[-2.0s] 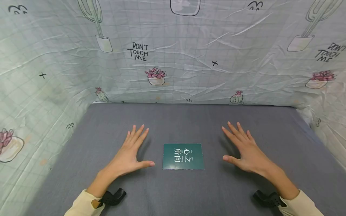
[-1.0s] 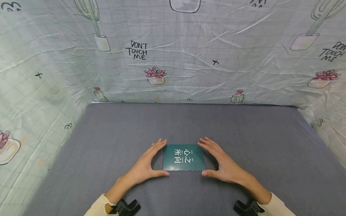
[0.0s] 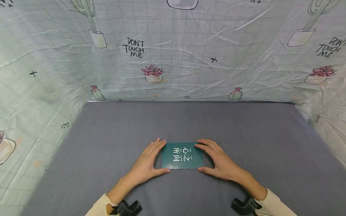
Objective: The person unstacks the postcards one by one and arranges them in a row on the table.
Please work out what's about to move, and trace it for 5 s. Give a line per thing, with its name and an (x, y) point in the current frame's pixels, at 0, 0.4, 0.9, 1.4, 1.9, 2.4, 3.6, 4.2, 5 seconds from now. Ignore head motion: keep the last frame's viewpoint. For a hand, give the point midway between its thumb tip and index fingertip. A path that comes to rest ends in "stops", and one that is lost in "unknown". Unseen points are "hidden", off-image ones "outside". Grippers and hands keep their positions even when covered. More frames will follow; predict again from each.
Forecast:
green postcard with four large characters: (182, 155) (182, 156) (182, 155) (178, 148) (170, 139) (161, 131) (139, 117) (134, 116) (133, 118)
left hand: (167, 157) (166, 157) (166, 157) (161, 151) (154, 141) (147, 133) (128, 118) (124, 117) (123, 119)
right hand: (195, 157) (196, 157) (195, 157) (191, 151) (184, 144) (174, 135) (151, 120) (145, 119) (143, 120)

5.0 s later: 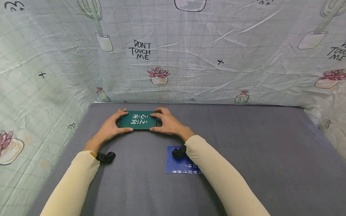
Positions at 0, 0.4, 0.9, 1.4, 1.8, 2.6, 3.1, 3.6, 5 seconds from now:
right hand: (148, 122) (149, 122) (148, 123) (148, 124) (148, 124) (152, 119) (160, 122) (166, 136) (193, 161)

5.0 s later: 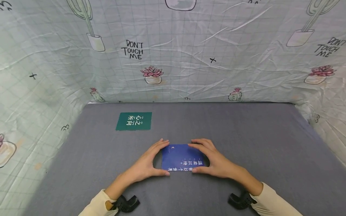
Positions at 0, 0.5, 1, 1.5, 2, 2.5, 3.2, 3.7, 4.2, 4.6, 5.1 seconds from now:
blue postcard with white text: (183, 158) (183, 157) (183, 157) (183, 157) (183, 157) (183, 156) (183, 151) (182, 144) (179, 134) (177, 130) (175, 127)
left hand: (168, 158) (169, 160) (169, 159) (170, 159) (170, 159) (169, 159) (168, 154) (167, 148) (164, 139) (163, 134) (162, 131)
right hand: (190, 159) (191, 160) (191, 159) (191, 160) (191, 160) (192, 160) (194, 157) (194, 149) (191, 139) (189, 134) (186, 130)

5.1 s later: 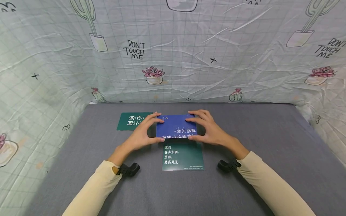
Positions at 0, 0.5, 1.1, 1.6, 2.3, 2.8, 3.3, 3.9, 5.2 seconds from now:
blue postcard with white text: (176, 127) (176, 123) (175, 121) stops
left hand: (163, 131) (161, 129) (161, 126) (160, 126) (159, 125) (159, 125) (159, 124) (159, 124) (163, 128)
right hand: (187, 130) (186, 126) (184, 124) (183, 123) (181, 123) (180, 122) (179, 122) (179, 122) (183, 126)

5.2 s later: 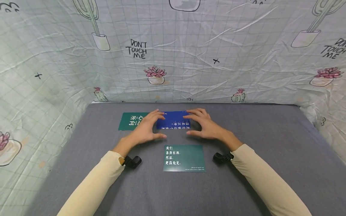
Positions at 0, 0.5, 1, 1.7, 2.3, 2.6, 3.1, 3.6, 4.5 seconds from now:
green postcard with four lines of small text: (184, 158) (184, 158) (184, 158) (184, 158) (184, 157) (184, 158) (185, 158) (184, 158) (192, 142)
left hand: (164, 128) (165, 137) (168, 151) (170, 160) (170, 161) (170, 160) (169, 159) (171, 161) (176, 144)
right hand: (184, 126) (187, 132) (190, 144) (195, 160) stops

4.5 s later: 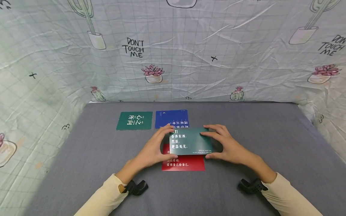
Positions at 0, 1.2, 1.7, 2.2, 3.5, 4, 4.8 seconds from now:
green postcard with four lines of small text: (190, 141) (204, 122) (209, 118) stops
left hand: (175, 144) (189, 125) (194, 119) stops
right hand: (203, 146) (216, 125) (219, 120) stops

